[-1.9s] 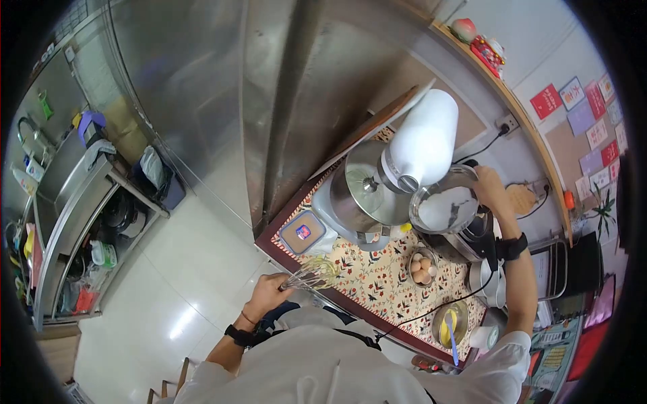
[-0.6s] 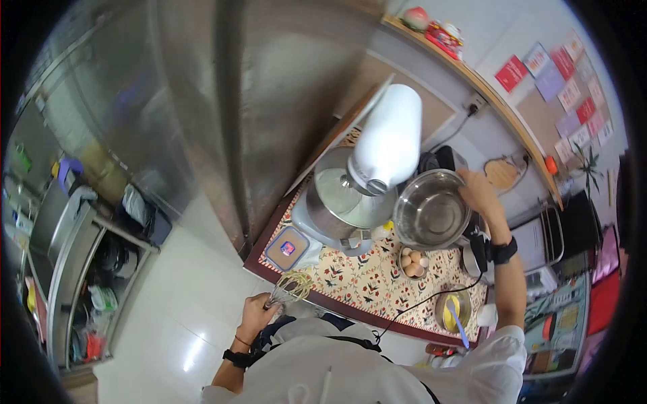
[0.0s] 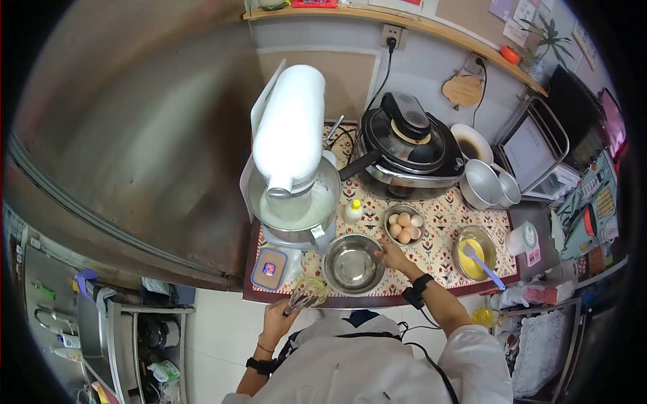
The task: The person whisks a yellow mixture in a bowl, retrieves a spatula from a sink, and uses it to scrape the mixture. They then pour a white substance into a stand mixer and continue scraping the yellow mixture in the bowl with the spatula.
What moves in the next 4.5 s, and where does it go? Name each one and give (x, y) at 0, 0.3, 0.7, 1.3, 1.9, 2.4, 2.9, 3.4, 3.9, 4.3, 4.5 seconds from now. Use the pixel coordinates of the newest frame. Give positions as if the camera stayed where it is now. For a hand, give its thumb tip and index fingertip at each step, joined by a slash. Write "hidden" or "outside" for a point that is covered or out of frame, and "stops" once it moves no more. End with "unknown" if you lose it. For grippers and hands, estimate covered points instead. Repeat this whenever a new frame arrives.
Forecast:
wire hand whisk: (305, 296) (289, 307) (271, 329) (283, 322) (284, 316) (286, 310) (368, 278) (464, 231) stops
left hand: (299, 309)/(295, 304) (291, 320)/(285, 323) (284, 337)/(284, 344) (294, 332)/(292, 339) (291, 327)/(287, 333) (291, 322)/(287, 323) (363, 295)/(350, 296) (461, 248)/(452, 250) (465, 240)/(458, 238) (462, 242)/(456, 245) (463, 242)/(456, 245)
right hand: (376, 253)/(379, 244) (351, 150)/(352, 149) (318, 156)/(319, 159) (318, 147)/(321, 161) (329, 138)/(332, 141) (375, 135)/(375, 128) (515, 302)/(519, 298) (497, 278)/(504, 275) (509, 267)/(509, 264) (504, 268)/(504, 270) (499, 272)/(499, 271)

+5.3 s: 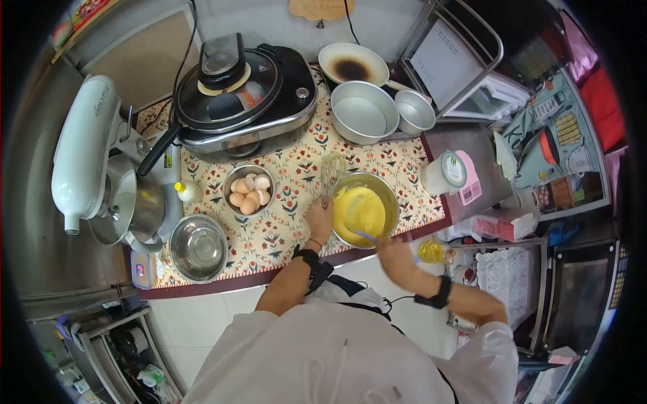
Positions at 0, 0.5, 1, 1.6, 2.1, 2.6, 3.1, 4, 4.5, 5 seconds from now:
purple spatula: (365, 236) (372, 234) (384, 206) (391, 207) (386, 214) (393, 237) (366, 244) (380, 214) (370, 240) (377, 235)
right hand: (388, 245)/(388, 238) (390, 240)/(391, 237) (396, 226)/(397, 224) (407, 218)/(409, 218) (392, 213)/(383, 221) (403, 240)/(410, 246) (386, 249)/(384, 250) (388, 234)/(390, 229) (383, 251)/(382, 248) (389, 241)/(385, 240)

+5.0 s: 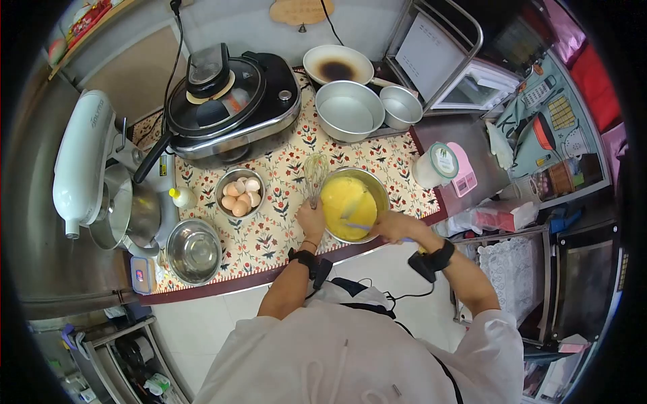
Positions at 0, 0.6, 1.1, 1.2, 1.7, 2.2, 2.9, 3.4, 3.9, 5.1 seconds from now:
purple spatula: (364, 228) (361, 226) (360, 231) (368, 226) (370, 214) (367, 203) (379, 208) (371, 216) (371, 215) (377, 207)
right hand: (378, 235)/(375, 234) (369, 238)/(369, 234) (369, 238)/(369, 233) (382, 229)/(378, 226) (385, 218)/(390, 221) (376, 221)/(379, 219) (393, 210)/(396, 206) (387, 221)/(392, 218) (385, 217)/(391, 214) (394, 210)/(399, 203)

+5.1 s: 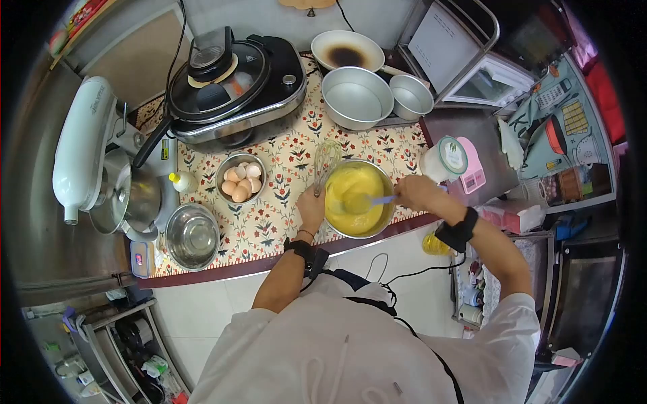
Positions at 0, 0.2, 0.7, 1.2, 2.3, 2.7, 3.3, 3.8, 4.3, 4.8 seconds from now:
wire hand whisk: (325, 166) (326, 166) (326, 166) (326, 165) (327, 164) (326, 164) (322, 166) (312, 175) stops
purple spatula: (380, 200) (377, 195) (377, 197) (369, 196) (387, 200) (374, 221) (377, 216) (391, 203) (361, 237) (367, 245)
right hand: (398, 205)/(403, 197) (391, 195)/(396, 190) (390, 198)/(395, 194) (385, 196)/(387, 196) (404, 207)/(411, 206) (393, 229)/(395, 226) (389, 219)/(388, 212) (406, 185)/(399, 197) (361, 253)/(364, 242) (451, 245)/(456, 237)

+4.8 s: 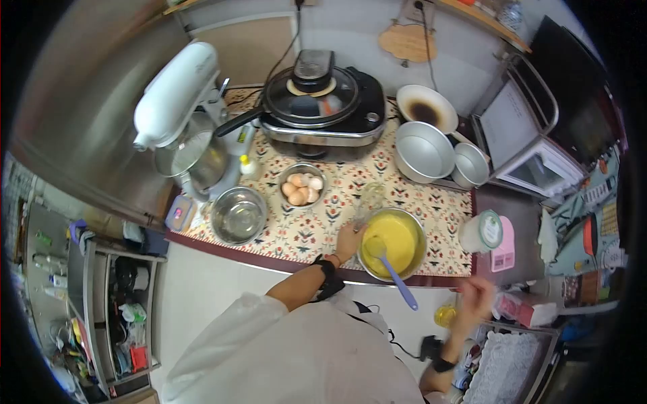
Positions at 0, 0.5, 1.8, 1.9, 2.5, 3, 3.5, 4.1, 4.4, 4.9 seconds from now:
purple spatula: (393, 275) (393, 275) (390, 255) (382, 251) (406, 239) (390, 255) (389, 262) (410, 253) (383, 257) (397, 260)
right hand: (463, 292)/(470, 287) (469, 383)/(472, 386) (391, 276)/(395, 266) (382, 261)/(385, 255) (425, 244)/(420, 254) (410, 249)/(408, 260) (410, 252)/(408, 264) (440, 230)/(435, 242) (400, 258)/(398, 266) (416, 263)/(409, 272)

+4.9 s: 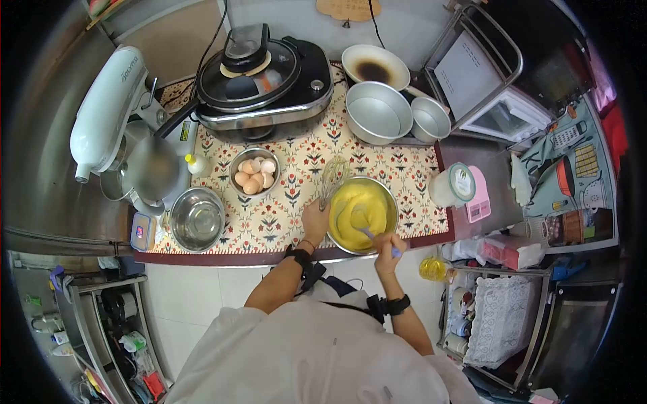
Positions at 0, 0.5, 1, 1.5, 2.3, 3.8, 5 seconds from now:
wire hand whisk: (332, 180) (335, 184) (338, 185) (336, 186) (335, 186) (323, 165) (319, 179)
purple spatula: (369, 233) (363, 235) (405, 208) (350, 243) (394, 232) (395, 224) (385, 215)
right hand: (390, 234)/(385, 243) (386, 225)/(382, 234) (445, 205)/(435, 213) (348, 255)/(352, 259) (431, 212)/(424, 223) (435, 210)/(430, 222) (405, 209)/(399, 220)

